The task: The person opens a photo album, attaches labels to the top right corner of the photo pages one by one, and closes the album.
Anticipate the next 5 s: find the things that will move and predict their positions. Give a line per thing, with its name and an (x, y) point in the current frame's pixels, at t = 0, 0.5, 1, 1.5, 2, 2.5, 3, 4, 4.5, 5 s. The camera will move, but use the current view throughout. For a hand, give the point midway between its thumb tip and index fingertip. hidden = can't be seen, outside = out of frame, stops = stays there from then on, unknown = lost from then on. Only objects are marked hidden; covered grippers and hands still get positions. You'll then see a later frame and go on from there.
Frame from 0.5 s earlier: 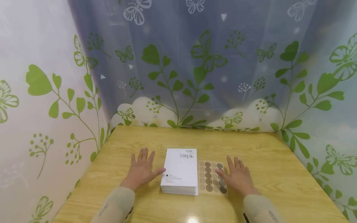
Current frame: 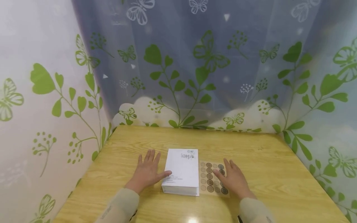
white photo album: (181, 172) (181, 172) (181, 172) (182, 171) (183, 169) (185, 169) (185, 171) (176, 170) (170, 170) (169, 171)
left hand: (166, 159) (177, 164) (188, 170) (194, 176) (194, 170) (192, 162) (178, 158) (147, 159) (137, 165) (133, 178)
right hand: (218, 161) (215, 162) (210, 165) (206, 169) (201, 172) (198, 173) (196, 176) stops

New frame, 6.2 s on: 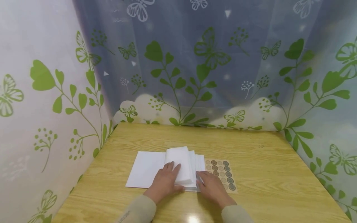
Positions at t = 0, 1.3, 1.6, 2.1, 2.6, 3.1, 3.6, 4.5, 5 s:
left hand: (182, 173) (179, 170) (179, 171) (178, 170) (175, 166) (168, 163) (166, 163) (138, 169) (175, 169)

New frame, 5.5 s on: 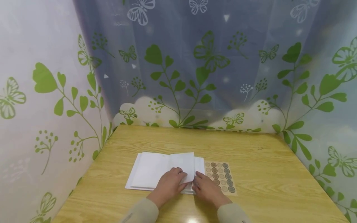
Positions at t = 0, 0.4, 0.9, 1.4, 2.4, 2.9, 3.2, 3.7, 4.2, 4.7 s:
white photo album: (167, 172) (167, 172) (167, 172) (167, 172) (179, 177) stops
sheet of round brown stickers: (220, 178) (220, 178) (220, 178) (220, 178) (232, 181) stops
left hand: (186, 176) (177, 170) (161, 165) (144, 166) (155, 181) (154, 183) (154, 183) (152, 179) (163, 171) (179, 170)
right hand: (192, 178) (191, 178) (191, 178) (191, 178) (206, 181) (206, 181) (206, 181) (214, 178) (223, 176) (231, 174)

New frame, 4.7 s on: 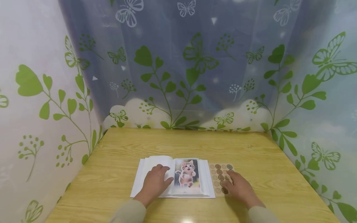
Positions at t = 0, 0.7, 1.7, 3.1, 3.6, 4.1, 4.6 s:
left hand: (172, 171) (200, 171) (213, 175) (221, 182) (223, 183) (224, 181) (223, 179)
right hand: (223, 173) (233, 173) (233, 175) (232, 174) (231, 173) (227, 170) (231, 174)

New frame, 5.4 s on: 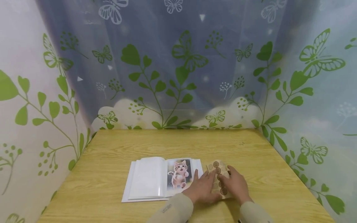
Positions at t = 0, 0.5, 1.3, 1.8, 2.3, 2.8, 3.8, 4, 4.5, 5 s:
sheet of round brown stickers: (219, 178) (216, 174) (210, 170) (203, 165) (187, 163) (183, 165) (186, 166) stops
left hand: (216, 179) (211, 169) (197, 150) (190, 153) (176, 153) (172, 161) (177, 169) (177, 170) stops
right hand: (222, 167) (221, 162) (215, 157) (211, 158) (206, 160) (191, 163) (182, 169) stops

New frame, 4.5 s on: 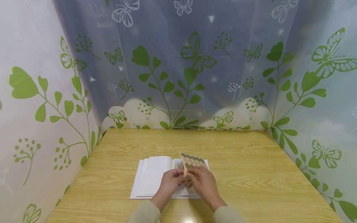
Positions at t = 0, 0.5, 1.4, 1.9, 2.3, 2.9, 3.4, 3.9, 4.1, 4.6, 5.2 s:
sheet of round brown stickers: (193, 165) (194, 165) (194, 165) (195, 165) (193, 166) (193, 166) (195, 166) (194, 164) (193, 163) (184, 154) (177, 146)
round tan sticker: hidden hidden hidden hidden hidden (188, 176) (188, 175) (190, 172) (192, 169) (199, 168) (201, 171)
left hand: (186, 171) (186, 171) (186, 172) (186, 173) (187, 173) (187, 173) (186, 172) (184, 169) (183, 167) (171, 153) (166, 144)
right hand: (188, 170) (188, 171) (188, 171) (187, 171) (188, 172) (189, 171) (189, 171) (192, 168) (194, 166) (201, 165) (203, 167)

